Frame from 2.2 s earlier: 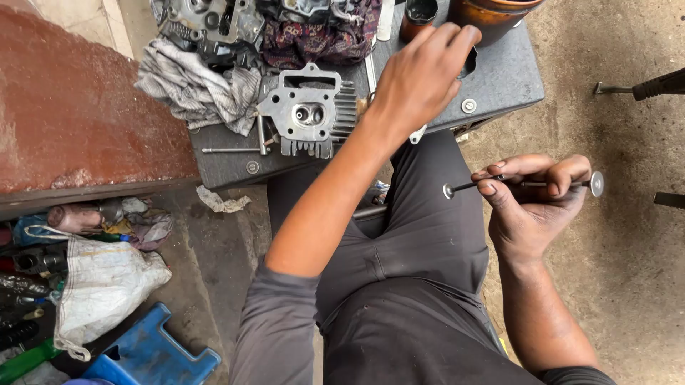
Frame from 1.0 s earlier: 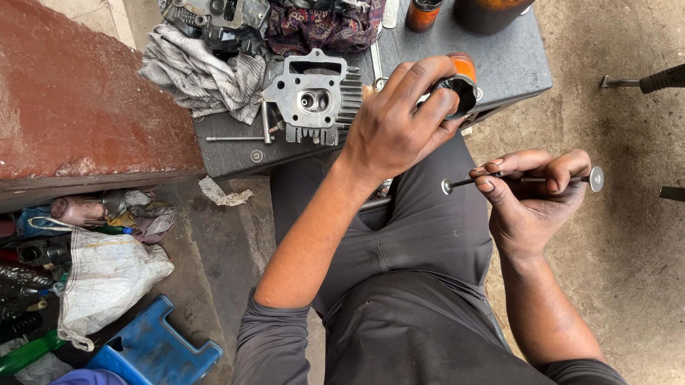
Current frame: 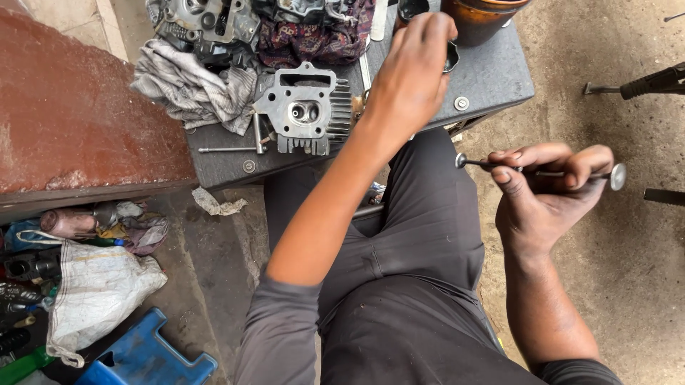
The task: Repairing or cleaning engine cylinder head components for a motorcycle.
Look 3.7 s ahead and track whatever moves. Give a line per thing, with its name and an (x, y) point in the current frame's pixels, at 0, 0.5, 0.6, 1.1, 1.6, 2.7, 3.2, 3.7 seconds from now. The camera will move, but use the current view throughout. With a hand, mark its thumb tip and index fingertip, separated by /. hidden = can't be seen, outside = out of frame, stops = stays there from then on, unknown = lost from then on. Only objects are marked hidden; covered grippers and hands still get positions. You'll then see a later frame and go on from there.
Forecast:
engine valve with dark stem: (487, 164) (433, 165) (427, 166) (413, 172) (419, 178) (430, 182) (432, 186) (436, 189)
engine valve with silver stem: (578, 174) (529, 155) (524, 156) (506, 167) (517, 174) (535, 176) (538, 178) (542, 179)
left hand: (439, 68)/(446, 30) (351, 248)/(378, 156) (344, 255)/(371, 164) (349, 269)/(363, 180) (367, 270)/(372, 187) (376, 267)/(383, 192) (381, 255)/(384, 196) (384, 253)/(387, 194)
right hand: (503, 166)/(566, 170) (450, 159)/(515, 150) (445, 156)/(508, 150) (432, 167)/(489, 160) (434, 171)/(500, 166) (439, 174)/(514, 165) (436, 179)/(518, 166) (437, 183)/(525, 158)

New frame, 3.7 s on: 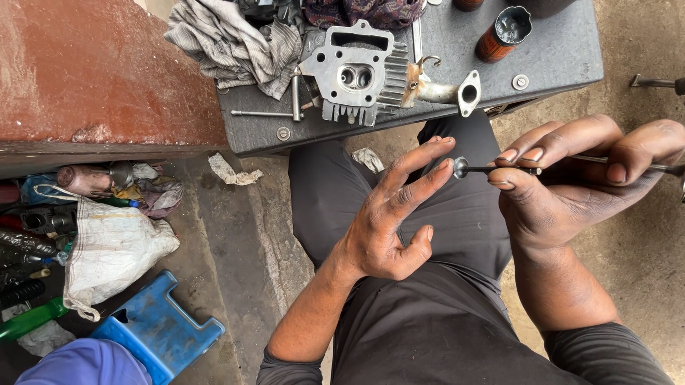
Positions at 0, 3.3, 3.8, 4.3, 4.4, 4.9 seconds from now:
engine valve with dark stem: (496, 169) hidden hidden (348, 93) (350, 92) (336, 48)
engine valve with silver stem: (627, 165) hidden hidden (420, 176) (422, 173) (519, 155)
left hand: (425, 234)/(451, 168) (351, 184)/(319, 143) (357, 147)/(317, 106) (369, 101)/(307, 68) (370, 99)/(306, 66) (346, 55)/(307, 10)
right hand: (497, 164)/(609, 141) outside outside (374, 123)/(409, 137) (373, 125)/(410, 137) (454, 119)/(497, 140)

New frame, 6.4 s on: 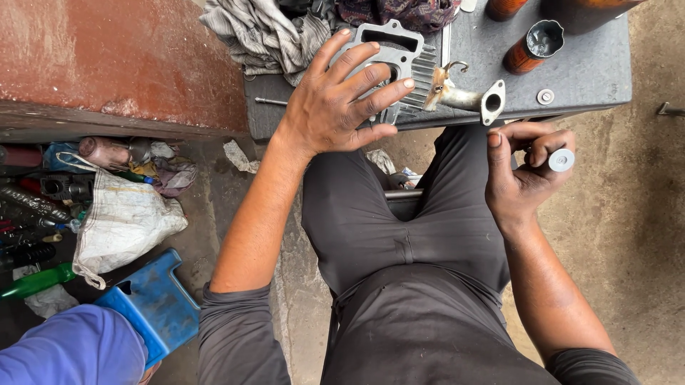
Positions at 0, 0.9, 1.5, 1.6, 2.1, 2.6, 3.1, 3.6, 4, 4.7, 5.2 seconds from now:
engine valve with silver stem: (558, 159) (454, 161) (483, 164) (487, 160) (491, 160) (497, 164) (500, 171) (505, 175) (509, 178) (510, 182) (508, 185)
left hand: (395, 129)/(410, 86) (435, 168)/(388, 96) (375, 191)/(418, 132) (356, 202)/(425, 144) (362, 227)/(440, 161) (369, 234)/(442, 158) (413, 268)/(452, 167) (432, 279)/(455, 172) (440, 283)/(457, 175) (450, 281)/(457, 184) (449, 278)/(455, 186)
right hand: (497, 137)/(531, 154) (443, 166)/(451, 150) (485, 169)/(510, 146) (493, 166)/(521, 139) (496, 162)/(524, 139) (504, 163)/(530, 149) (504, 174)/(536, 157) (503, 181)/(546, 161) (504, 184)/(552, 163) (503, 191)/(559, 170) (498, 192)/(555, 171)

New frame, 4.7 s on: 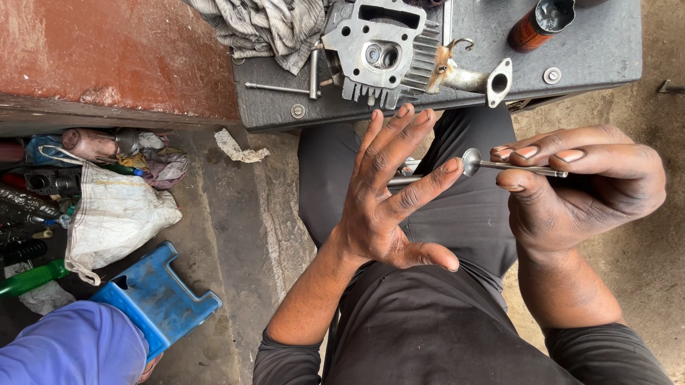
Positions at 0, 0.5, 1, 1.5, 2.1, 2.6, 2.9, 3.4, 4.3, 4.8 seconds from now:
engine valve with silver stem: (516, 167) (513, 170) (511, 170) (512, 171) (497, 176) (485, 176) (483, 177) (487, 179) (508, 183) (514, 183)
left hand: (452, 272)/(458, 170) (451, 270)/(456, 172) (457, 264)/(456, 174) (461, 257)/(458, 174) (413, 269)/(440, 164) (408, 270)/(438, 163) (408, 271)/(438, 162) (414, 274)/(441, 170) (439, 282)/(450, 179) (449, 278)/(454, 182)
right hand: (509, 176)/(568, 153) (503, 178)/(565, 153) (498, 161)/(564, 154) (500, 157)/(564, 154) (502, 177)/(541, 163) (502, 185)/(530, 170) (506, 188)/(526, 174) (509, 184)/(530, 165) (516, 186)/(547, 162) (519, 187)/(559, 162)

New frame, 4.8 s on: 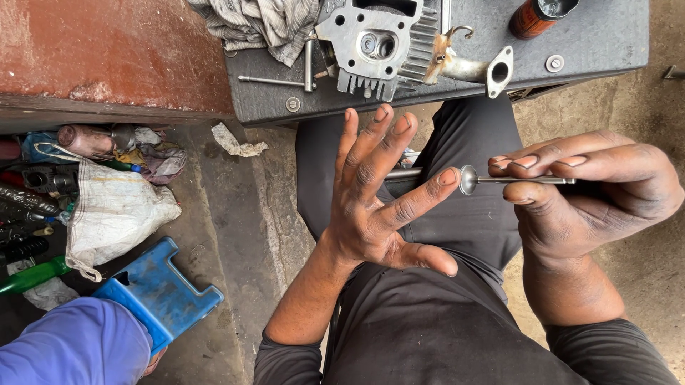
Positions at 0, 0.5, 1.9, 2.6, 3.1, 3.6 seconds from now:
left hand: (449, 276)/(455, 178) (458, 263)/(460, 181) (395, 256)/(439, 169) (335, 230)/(448, 185) (337, 240)/(443, 175) (377, 267)/(450, 180)
right hand: (523, 183)/(564, 157) (518, 182)/(566, 159) (519, 184)/(570, 161) (526, 184)/(576, 161) (532, 185)/(589, 164) (531, 183)/(587, 165)

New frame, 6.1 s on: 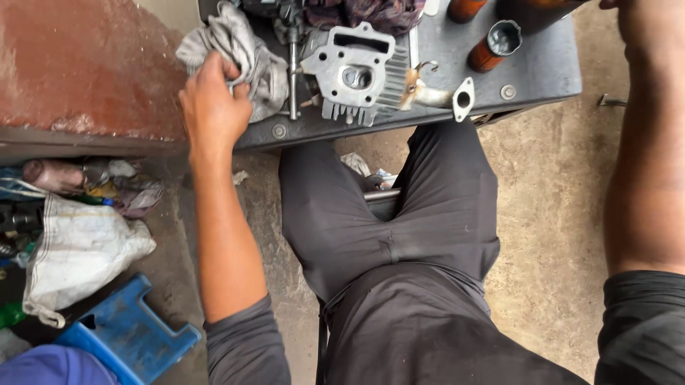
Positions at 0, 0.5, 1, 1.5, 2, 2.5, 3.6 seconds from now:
grey striped rag: (238, 59) (245, 73) (247, 81) stops
left hand: (241, 88)/(227, 75) (248, 87)/(245, 78) stops

